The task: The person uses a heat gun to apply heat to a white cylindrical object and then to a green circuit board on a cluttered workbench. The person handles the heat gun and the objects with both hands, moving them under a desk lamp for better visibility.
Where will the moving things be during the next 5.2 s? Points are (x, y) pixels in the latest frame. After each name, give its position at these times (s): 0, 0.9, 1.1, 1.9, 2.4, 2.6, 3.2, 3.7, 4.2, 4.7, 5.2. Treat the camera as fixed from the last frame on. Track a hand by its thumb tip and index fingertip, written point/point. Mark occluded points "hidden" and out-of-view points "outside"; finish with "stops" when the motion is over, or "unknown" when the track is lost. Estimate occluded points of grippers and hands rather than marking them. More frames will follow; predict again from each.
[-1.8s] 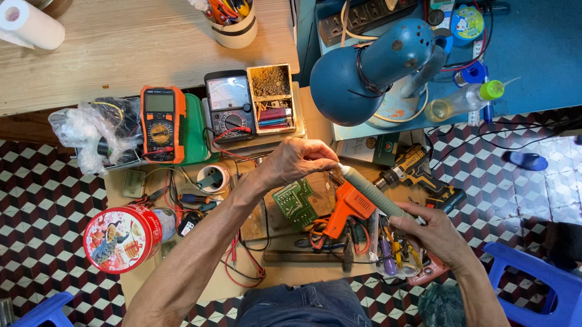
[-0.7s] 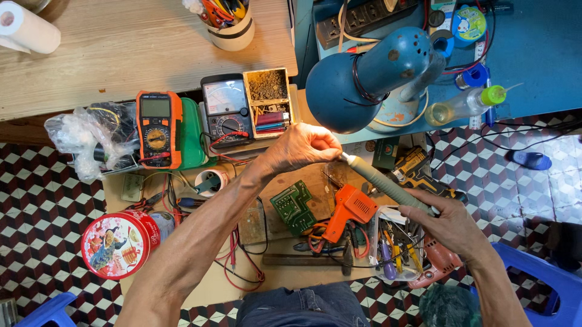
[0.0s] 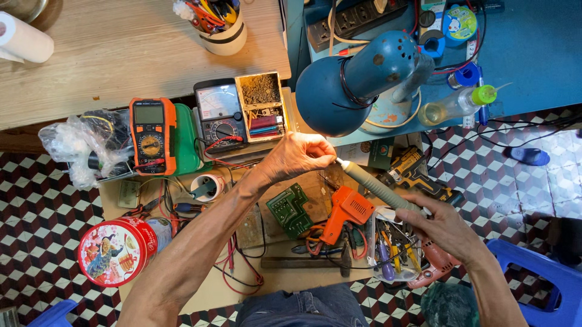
grey-green ribbed desoldering pump: (384, 193) (375, 223) (374, 223) (336, 216) (364, 214) (366, 208) (359, 184) (365, 180) (365, 182) (366, 187) (371, 193)
left hand: (332, 159)/(331, 156) (316, 162)/(326, 163) (322, 166)/(328, 166) (293, 157)/(311, 152) (341, 155)/(357, 149) (343, 147)/(362, 143) (337, 132)/(354, 132) (340, 130)/(350, 126) (345, 126)/(349, 129) (343, 131)/(349, 135) (343, 136)/(348, 143)
right hand: (398, 211)/(394, 204) (395, 254)/(387, 228) (392, 255)/(385, 229) (352, 242)/(344, 218) (374, 256)/(383, 235) (364, 240)/(377, 220) (363, 206)/(365, 201) (372, 203)/(373, 198) (373, 207)/(375, 200) (377, 215)/(378, 208) (388, 223)/(381, 217)

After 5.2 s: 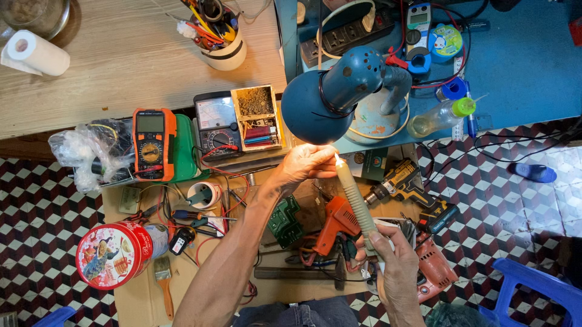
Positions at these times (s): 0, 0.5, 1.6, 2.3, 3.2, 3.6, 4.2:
grey-green ribbed desoldering pump: (358, 205) (360, 210) (363, 219) (361, 217) (364, 215) (362, 204) (357, 191)
left hand: (331, 149)/(337, 157) (329, 150)/(335, 158) (329, 159)/(334, 165) (329, 159)/(335, 166) (317, 147)/(324, 154) (324, 136)/(331, 137) (324, 136)/(325, 136)
right hand: (375, 235)/(369, 230) (380, 236)/(371, 233) (388, 243)/(373, 243) (380, 250)/(377, 244) (380, 247)/(377, 245) (375, 230)/(372, 231) (370, 212)/(365, 215)

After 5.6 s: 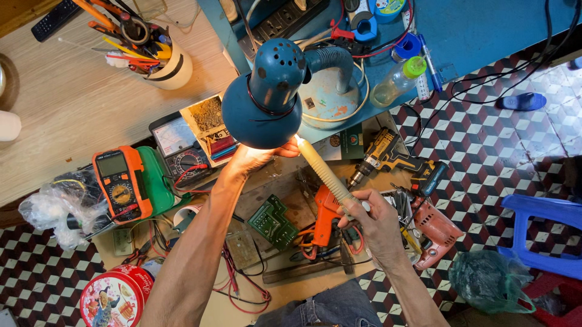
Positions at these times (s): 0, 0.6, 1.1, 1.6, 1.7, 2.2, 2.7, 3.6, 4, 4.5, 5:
left hand: (291, 132)/(296, 133) (294, 127)/(299, 135) (293, 134)/(296, 132) (292, 132)/(297, 139) (295, 130)/(299, 140) (291, 139)/(299, 139) (288, 143)/(296, 140) (290, 140)/(297, 142) (291, 142)/(298, 142) (289, 144)/(296, 142) (287, 144)/(293, 137)
right hand: (350, 202)/(348, 199) (345, 203)/(348, 203) (349, 202)/(348, 201) (346, 202)/(348, 205) (346, 203)/(348, 206) (362, 202)/(361, 212) (367, 205)/(357, 209) (366, 206)/(359, 214) (366, 204)/(365, 213) (361, 206)/(360, 211) (351, 208)/(367, 201)

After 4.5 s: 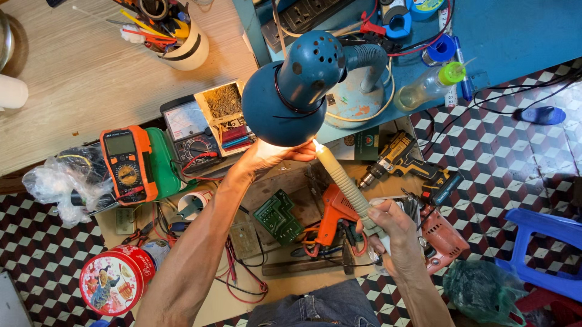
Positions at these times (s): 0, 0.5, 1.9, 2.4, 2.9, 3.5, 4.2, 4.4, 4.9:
grey-green ribbed desoldering pump: (350, 190) (351, 186) (347, 181) (343, 175) (340, 176) (351, 199) (363, 194) (359, 192) (352, 191)
left hand: (305, 139)/(312, 137) (303, 138)/(308, 131) (310, 141)/(315, 131) (301, 136)/(312, 125) (303, 135)/(309, 124) (319, 153)/(318, 146) (301, 141)/(309, 141) (302, 140)/(313, 143) (310, 133)/(310, 129)
right hand: (375, 210)/(372, 214) (364, 211)/(381, 205) (357, 209)/(375, 200) (356, 209)/(368, 195) (356, 212)/(360, 186) (352, 219)/(360, 216) (367, 214)/(361, 214) (360, 212)/(357, 211) (352, 209)/(350, 210)

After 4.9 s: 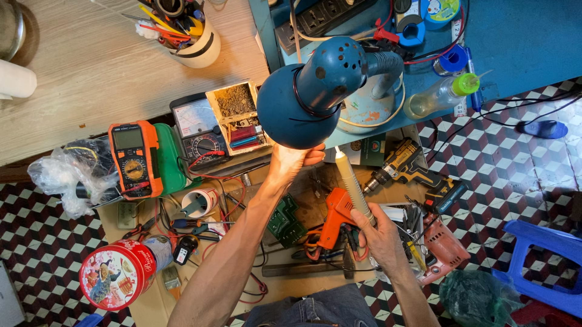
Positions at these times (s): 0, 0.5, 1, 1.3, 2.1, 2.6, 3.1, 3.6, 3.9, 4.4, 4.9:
grey-green ribbed desoldering pump: (356, 194) (355, 194) (348, 200) (345, 208) (340, 214) (343, 218) (318, 204) (342, 221) (340, 219) (337, 207) (352, 199)
left hand: (316, 134)/(316, 130) (318, 129)/(318, 129) (332, 182)/(334, 168) (327, 189)/(329, 177) (319, 183)/(319, 175) (336, 199)/(322, 181) (269, 139)/(285, 137) (309, 159)/(331, 162) (307, 157)/(329, 160) (308, 147)/(329, 152) (321, 146)/(333, 141)
right hand: (355, 213)/(352, 214) (354, 216)/(352, 210) (348, 223)/(359, 211) (342, 226)/(354, 213) (339, 228)/(353, 219) (336, 227)/(353, 218) (353, 275)/(351, 245) (343, 253)/(354, 230) (333, 248)/(353, 233) (340, 233)/(350, 224) (364, 232)/(371, 218)

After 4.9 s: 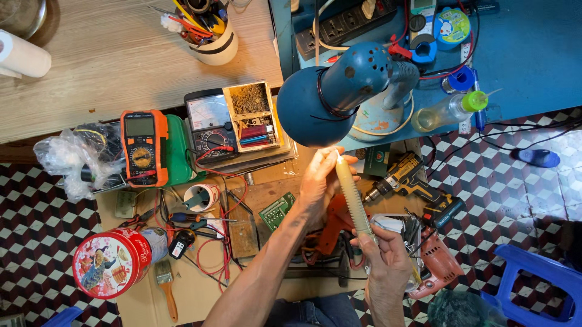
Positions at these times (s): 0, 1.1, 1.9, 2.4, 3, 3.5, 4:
grey-green ribbed desoldering pump: (356, 205) (362, 213) (361, 213) (359, 210) (369, 215) (368, 226) (337, 238)
left hand: (331, 151)/(341, 148) (328, 155)/(331, 144) (326, 153)/(332, 156) (326, 148)/(330, 161) (321, 129)/(323, 127) (325, 120)/(325, 123) (309, 194)/(322, 188)
right hand: (365, 238)/(371, 226) (388, 239)/(376, 233) (389, 238)/(375, 234) (382, 234)/(373, 227) (392, 243)/(382, 234) (394, 257)/(378, 244) (366, 258)/(345, 239)

